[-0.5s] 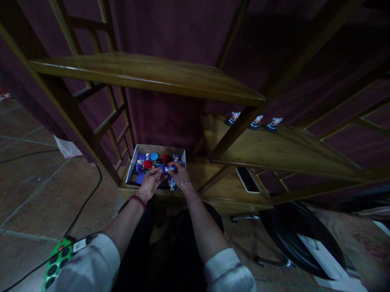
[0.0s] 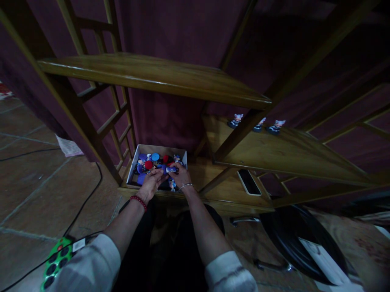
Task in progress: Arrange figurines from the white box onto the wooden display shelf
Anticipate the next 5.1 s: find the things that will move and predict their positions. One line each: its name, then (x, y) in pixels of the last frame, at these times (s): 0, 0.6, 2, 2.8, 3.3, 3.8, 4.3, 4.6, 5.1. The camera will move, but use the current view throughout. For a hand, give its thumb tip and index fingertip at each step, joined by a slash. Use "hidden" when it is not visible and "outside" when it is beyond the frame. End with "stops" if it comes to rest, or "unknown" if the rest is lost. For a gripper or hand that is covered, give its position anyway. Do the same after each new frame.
small white figurine with purple base: (170, 170) (170, 170) (171, 172) (166, 177) (171, 175) (173, 175) (174, 177) (176, 179) (178, 179)
left hand: (164, 171)/(162, 172) (163, 172)/(161, 173) (166, 177)/(163, 176) (158, 188)/(158, 178) (160, 181)/(162, 174) (161, 182)/(164, 171) (162, 182)/(164, 172) (163, 183)/(163, 179) (164, 183)/(162, 181)
right hand: (171, 172)/(170, 168) (169, 173)/(169, 170) (170, 173)/(170, 172) (164, 182)/(164, 176) (166, 177)/(165, 172) (171, 178)/(168, 170) (174, 182)/(174, 172) (175, 184)/(176, 174) (176, 184)/(178, 175)

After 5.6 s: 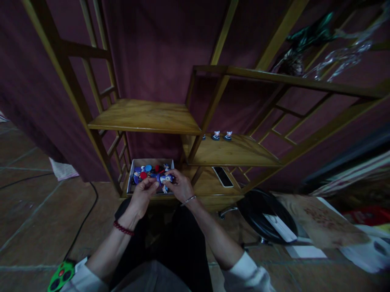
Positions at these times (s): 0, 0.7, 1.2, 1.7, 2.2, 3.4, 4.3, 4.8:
small white figurine with purple base: (166, 178) (163, 180) (158, 184) (157, 187) (157, 186) (154, 187) stops
left hand: (159, 183)/(158, 181) (156, 185)/(154, 183) (152, 184)/(151, 185) (150, 187)/(152, 183) (150, 191)/(152, 183) (149, 189)/(149, 187) (144, 185)/(150, 184) (145, 185)/(149, 183)
right hand: (164, 181)/(165, 176) (162, 183)/(160, 178) (159, 186)/(156, 183) (158, 189)/(155, 185) (158, 188)/(157, 184) (156, 188)/(153, 184) stops

